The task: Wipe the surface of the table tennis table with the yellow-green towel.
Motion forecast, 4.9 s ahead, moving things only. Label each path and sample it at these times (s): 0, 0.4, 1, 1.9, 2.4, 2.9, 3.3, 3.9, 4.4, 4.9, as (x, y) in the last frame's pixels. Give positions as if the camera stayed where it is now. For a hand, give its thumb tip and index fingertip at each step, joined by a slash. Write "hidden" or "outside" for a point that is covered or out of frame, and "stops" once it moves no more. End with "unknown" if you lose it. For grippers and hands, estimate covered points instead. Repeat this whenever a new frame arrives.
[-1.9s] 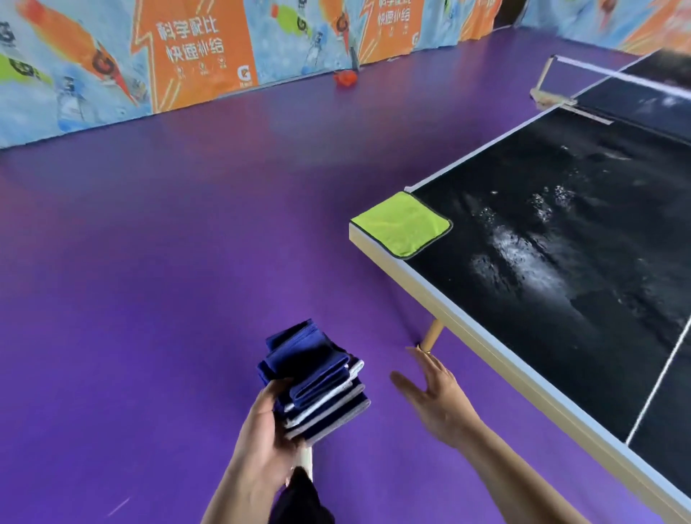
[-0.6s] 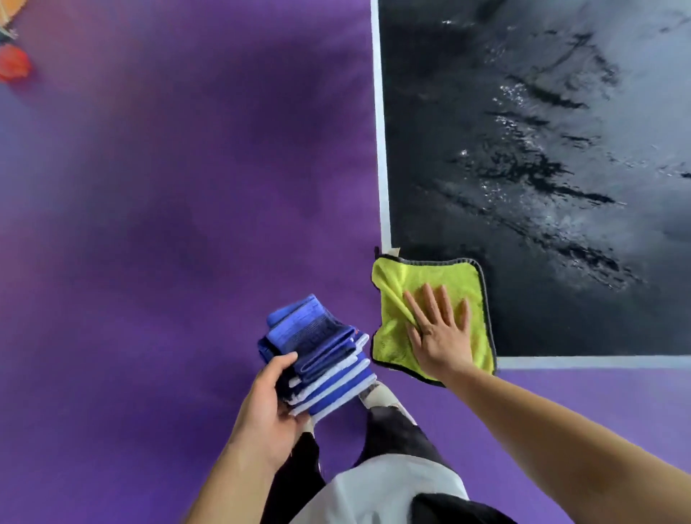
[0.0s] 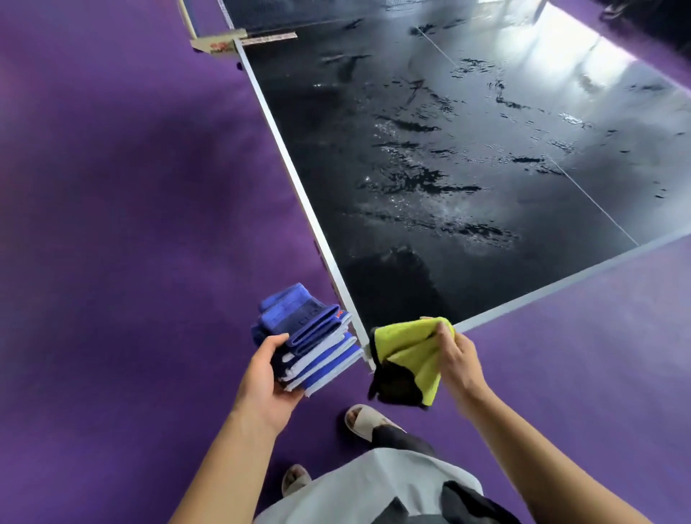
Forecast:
stack of folded blue towels: (308, 338) (315, 326) (337, 336) (401, 304) (401, 313) (392, 311) stops
yellow-green towel with dark trim: (410, 358) (428, 294) (376, 253) (496, 320) (531, 266) (368, 275) (173, 389) (210, 172) (328, 110) (319, 196)
left hand: (295, 335)/(305, 336) (303, 324)/(312, 326) (323, 336)/(330, 338) (393, 310)/(387, 303) (387, 315)/(371, 312) (356, 263)/(368, 261) (172, 327)/(222, 310) (186, 202)/(199, 194) (288, 128)/(299, 130) (287, 203)/(293, 203)
right hand: (440, 322)/(419, 329) (396, 328)/(386, 317) (349, 280)/(343, 259) (503, 317)/(489, 310) (537, 264)/(527, 256) (390, 273)/(366, 274) (238, 345)/(246, 327) (284, 182)/(288, 190) (387, 157)/(386, 149) (335, 256)/(331, 256)

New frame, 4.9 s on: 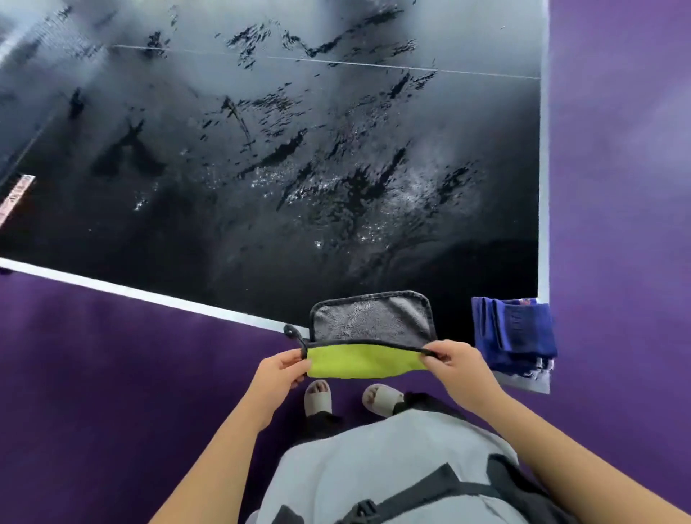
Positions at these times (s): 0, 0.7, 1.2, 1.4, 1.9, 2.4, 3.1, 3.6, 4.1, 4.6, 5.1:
yellow-green towel with dark trim: (369, 340) (361, 326) (323, 297) (342, 301) (328, 282) (250, 312) outside (53, 137) (111, 90) (98, 59) (42, 136)
left hand: (308, 365)/(314, 357) (325, 327)/(311, 314) (338, 292)/(355, 263) (313, 272)/(316, 249) (287, 296)/(316, 270) (237, 310)/(245, 298) outside outside (26, 199)/(21, 184) (40, 210)/(30, 187) (8, 201)/(7, 179)
right hand: (422, 357)/(417, 361) (403, 321)/(415, 327) (342, 278)/(322, 279) (349, 292)/(350, 288) (365, 277)/(348, 257) (278, 301)/(268, 302) (6, 240)/outside (41, 148)/(51, 142) (90, 101)/(107, 85) (86, 78)/(94, 59) (39, 159)/(29, 137)

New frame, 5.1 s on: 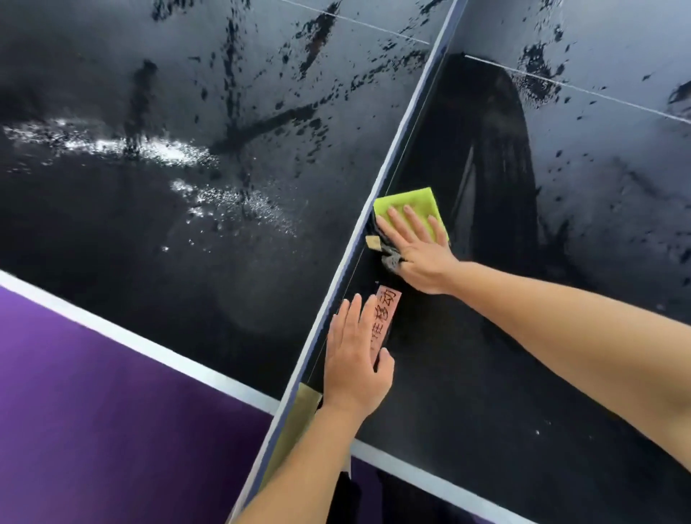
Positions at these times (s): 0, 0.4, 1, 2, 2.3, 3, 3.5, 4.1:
yellow-green towel with dark trim: (408, 221) (353, 371) (476, 387) (517, 88) (485, 174) (429, 425) (543, 489) (662, 221)
left hand: (383, 348)/(369, 299) (296, 439)/(305, 393) (346, 378)/(361, 358) (412, 260)/(398, 226) (411, 254)/(400, 221) (415, 252)/(404, 218) (438, 291)/(438, 267) (473, 258)/(449, 225)
right hand: (393, 257)/(381, 215) (361, 426)/(325, 373) (502, 371)/(486, 364) (484, 98)/(492, 72) (459, 200)/(457, 165) (393, 448)/(397, 398) (603, 484)/(560, 445) (624, 220)/(622, 216)

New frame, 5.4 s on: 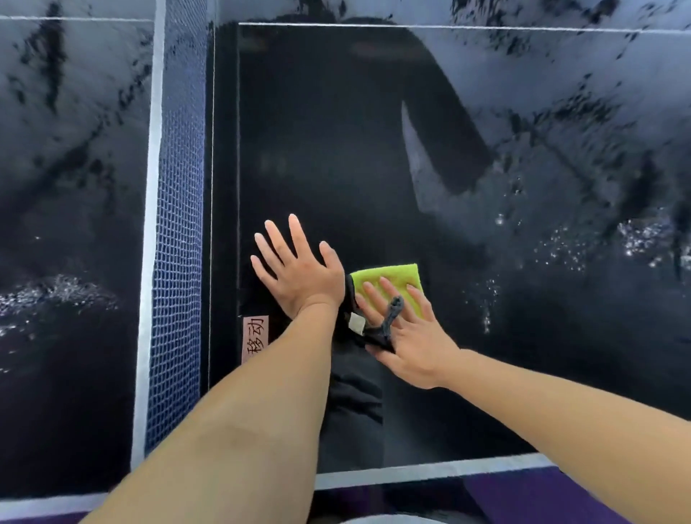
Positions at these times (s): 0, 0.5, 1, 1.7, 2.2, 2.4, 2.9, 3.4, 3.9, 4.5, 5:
yellow-green towel with dark trim: (385, 300) (398, 464) (511, 358) (467, 67) (414, 97) (422, 162) (440, 411) outside (614, 502) (514, 258) (434, 64)
left hand: (320, 247)/(288, 221) (325, 252)/(289, 222) (346, 228)/(311, 204) (344, 231)/(308, 209) (344, 229)/(308, 206) (345, 225)/(307, 203) (350, 230)/(312, 204) (441, 408)/(459, 397) (638, 496)/(611, 471) (489, 240)/(504, 228) (463, 80)/(444, 54)
right hand: (368, 341)/(360, 292) (381, 503)/(366, 456) (522, 339)/(504, 326) (432, 79)/(451, 55) (397, 134)/(393, 93) (409, 200)/(403, 160) (412, 457)/(414, 403) (539, 523)/(519, 503) (647, 471)/(602, 454) (576, 278)/(596, 262) (552, 269)/(587, 263)

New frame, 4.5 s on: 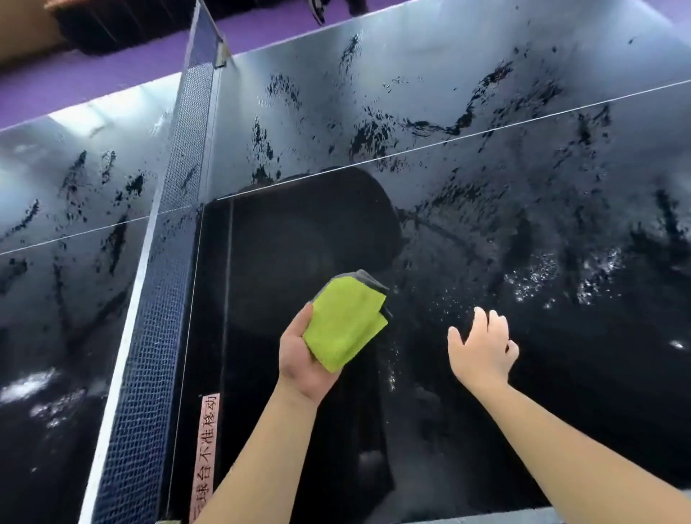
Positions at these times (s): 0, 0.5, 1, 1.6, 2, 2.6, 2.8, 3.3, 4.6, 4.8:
yellow-green towel with dark trim: (345, 319) (331, 193) (370, 185) (391, 342) (438, 478) (472, 512) (398, 437) (326, 257) (430, 322) (431, 331)
left hand: (314, 309)/(337, 298) (353, 198)/(340, 185) (380, 199)/(383, 179) (398, 373)/(407, 339) outside/(458, 471) (433, 486)/(463, 478) (353, 429)/(387, 407) (336, 264)/(340, 253) (429, 352)/(446, 325) (432, 363)/(448, 333)
right hand: (455, 327)/(481, 311) (447, 323)/(484, 312) (448, 321)/(486, 310) (448, 320)/(483, 306) (486, 377)/(490, 348) (561, 492)/(554, 456) (553, 463)/(554, 429) (492, 350)/(522, 330) (483, 339)/(517, 324) (483, 339)/(516, 322)

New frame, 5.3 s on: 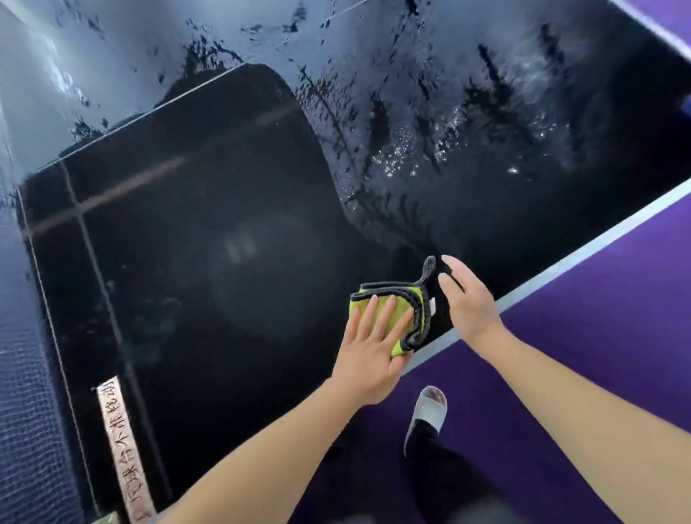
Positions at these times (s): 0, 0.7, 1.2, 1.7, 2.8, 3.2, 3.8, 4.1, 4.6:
yellow-green towel with dark trim: (390, 316) (602, 408) (569, 338) (406, 244) (267, 54) (304, 108) (409, 275) (426, 314) (463, 216)
left hand: (407, 347)/(409, 308) (580, 356)/(591, 361) (563, 320)/(560, 310) (407, 222)/(402, 211) (290, 237)/(256, 245) (288, 235)/(252, 242) (287, 235)/(253, 240) (288, 235)/(256, 238) (298, 226)/(260, 229)
right hand: (442, 273)/(440, 257) (663, 381)/(642, 352) (606, 318)/(565, 304) (405, 216)/(391, 233) (259, 84)/(250, 61) (302, 135)/(285, 118) (405, 311)/(385, 280) (419, 344)/(399, 318) (503, 180)/(460, 188)

